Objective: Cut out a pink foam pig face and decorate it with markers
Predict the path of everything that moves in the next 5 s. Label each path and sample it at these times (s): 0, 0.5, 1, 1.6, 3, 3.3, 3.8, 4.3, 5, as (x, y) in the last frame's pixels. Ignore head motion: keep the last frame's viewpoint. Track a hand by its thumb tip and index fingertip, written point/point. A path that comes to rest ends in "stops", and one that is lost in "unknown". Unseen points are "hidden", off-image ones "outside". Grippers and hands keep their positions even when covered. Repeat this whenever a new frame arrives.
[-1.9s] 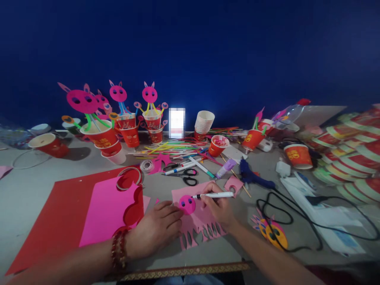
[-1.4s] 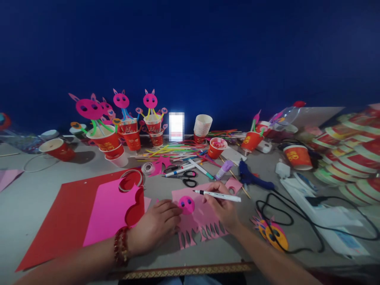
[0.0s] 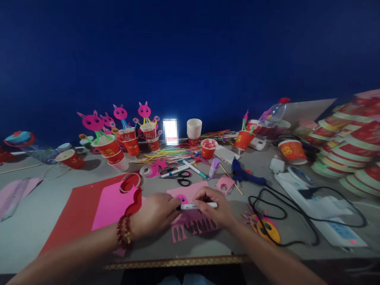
white marker with black cap: (199, 206) (205, 196) (202, 200) (194, 197) hidden (167, 167) stops
white marker with red cap: hidden hidden hidden hidden hidden (159, 148) (201, 194) (204, 220) (199, 201)
left hand: (180, 208)/(177, 209) (198, 186)/(193, 193) (196, 203)/(198, 199) (177, 201)/(174, 202) (183, 165)/(182, 159) (165, 149)/(167, 149) (194, 200)/(194, 186) (185, 227)/(178, 230) (175, 229)/(177, 225)
right hand: (195, 201)/(195, 205) (203, 189)/(204, 208) (198, 194)/(203, 208) (195, 194)/(198, 208) (191, 193)/(196, 205) (195, 189)/(195, 197) (190, 198)/(194, 205) (184, 224)/(187, 228) (186, 202)/(187, 204)

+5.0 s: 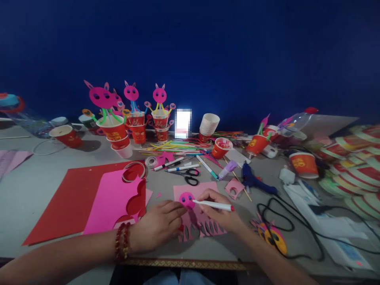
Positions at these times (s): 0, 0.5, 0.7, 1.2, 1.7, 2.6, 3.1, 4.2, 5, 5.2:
white marker with red cap: (214, 205) (207, 204) (206, 204) (205, 203) (205, 204) (205, 204) (204, 203) (206, 204) (209, 202) (211, 199)
right hand: (198, 204)/(198, 206) (196, 201)/(198, 206) (195, 201)/(197, 206) (195, 201)/(196, 206) (195, 201)/(196, 206) (194, 201)/(196, 207) (194, 201)/(196, 207) (197, 201)/(198, 207) (199, 199)/(200, 204) (200, 195)/(201, 199)

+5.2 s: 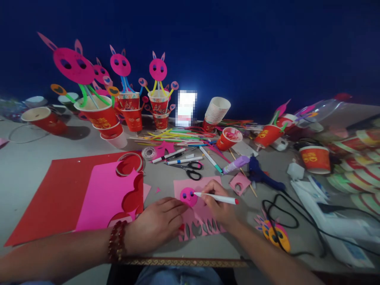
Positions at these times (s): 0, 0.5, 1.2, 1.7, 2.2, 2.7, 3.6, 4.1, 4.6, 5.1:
white marker with red cap: (217, 198) (214, 202) (215, 201) (215, 202) (212, 203) (209, 204) (209, 205) (207, 205) (210, 204) (216, 199)
right hand: (203, 193)/(205, 197) (203, 198)/(206, 204) (204, 198)/(206, 204) (204, 198)/(207, 204) (199, 199)/(200, 202) (197, 201)/(199, 206) (197, 200)/(199, 206) (195, 202)/(197, 207) (199, 199)/(200, 206) (206, 194)/(209, 203)

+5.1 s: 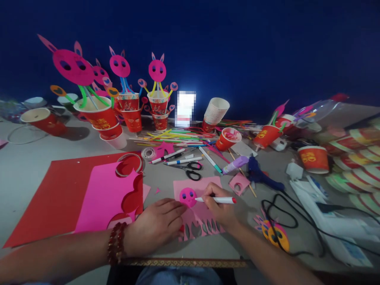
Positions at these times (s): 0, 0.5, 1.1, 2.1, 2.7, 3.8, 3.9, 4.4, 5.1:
white marker with red cap: (216, 199) (215, 201) (214, 201) (213, 201) (214, 200) (216, 217) (219, 216) (224, 207) (208, 160)
left hand: (182, 229)/(183, 222) (183, 230)/(182, 223) (182, 227)/(182, 222) (183, 231)/(182, 222) (182, 227)/(183, 222) (192, 220)/(193, 215) (196, 220)/(197, 217) (211, 224)/(200, 222) (199, 178)/(191, 176)
right hand: (206, 194)/(209, 203) (204, 194)/(209, 204) (203, 195)/(208, 204) (202, 197)/(206, 204) (203, 195)/(207, 204) (204, 214)/(209, 221) (208, 214)/(211, 221) (221, 209)/(222, 223) (239, 206)/(223, 216)

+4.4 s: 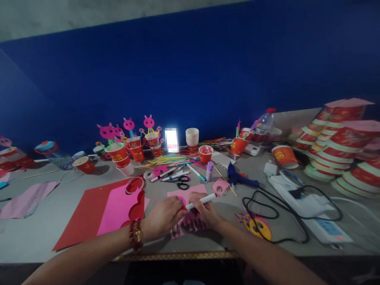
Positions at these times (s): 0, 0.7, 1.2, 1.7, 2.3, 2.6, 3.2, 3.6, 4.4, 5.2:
white marker with red cap: (201, 201) (183, 168) (176, 173) stops
round pink foam pig face: (181, 201) (181, 201) (181, 201) (181, 201) (179, 204) (179, 202) (163, 189) (162, 190) stops
left hand: (185, 209)/(182, 214) (175, 178)/(172, 181) (173, 171)/(174, 169) (165, 185)/(167, 187) (177, 216)/(178, 197) (178, 210)/(178, 197) (162, 193)/(163, 184) (165, 194)/(167, 185) (172, 222)/(180, 211) (166, 174)/(166, 175)
right hand: (190, 196)/(196, 210) (198, 190)/(197, 205) (200, 185)/(202, 198) (189, 188)/(192, 196) (187, 191)/(187, 195) (187, 190)/(188, 195) (188, 190)/(188, 194) (199, 179)/(198, 184) (233, 187)/(235, 190) (201, 210)/(200, 214)

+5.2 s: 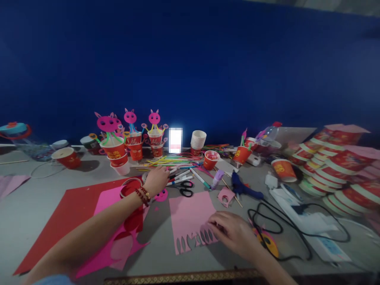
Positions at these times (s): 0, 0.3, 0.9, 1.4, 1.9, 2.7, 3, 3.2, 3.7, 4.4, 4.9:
thin black pen: hidden (175, 170) (209, 242) (299, 236) (257, 253) (225, 244) (224, 238) (210, 239) (203, 232) (203, 222) (202, 224)
left hand: (169, 177)/(168, 179) (168, 173)/(168, 174) (188, 243)/(188, 244) (160, 191)/(161, 193) (186, 184)/(188, 181) (168, 238)/(176, 229) (167, 241)/(175, 231) (166, 241)/(176, 232) (165, 242)/(176, 232) (163, 221)/(165, 222) (169, 245)/(176, 234)
right hand: (212, 224)/(209, 228) (218, 223)/(215, 226) (206, 238)/(198, 247) (307, 230)/(294, 238) (234, 238)/(228, 230) (216, 234)/(203, 225) (209, 229)/(200, 217) (193, 235)/(190, 237) (190, 229)/(191, 236) (189, 213)/(186, 209) (187, 218)/(188, 217)

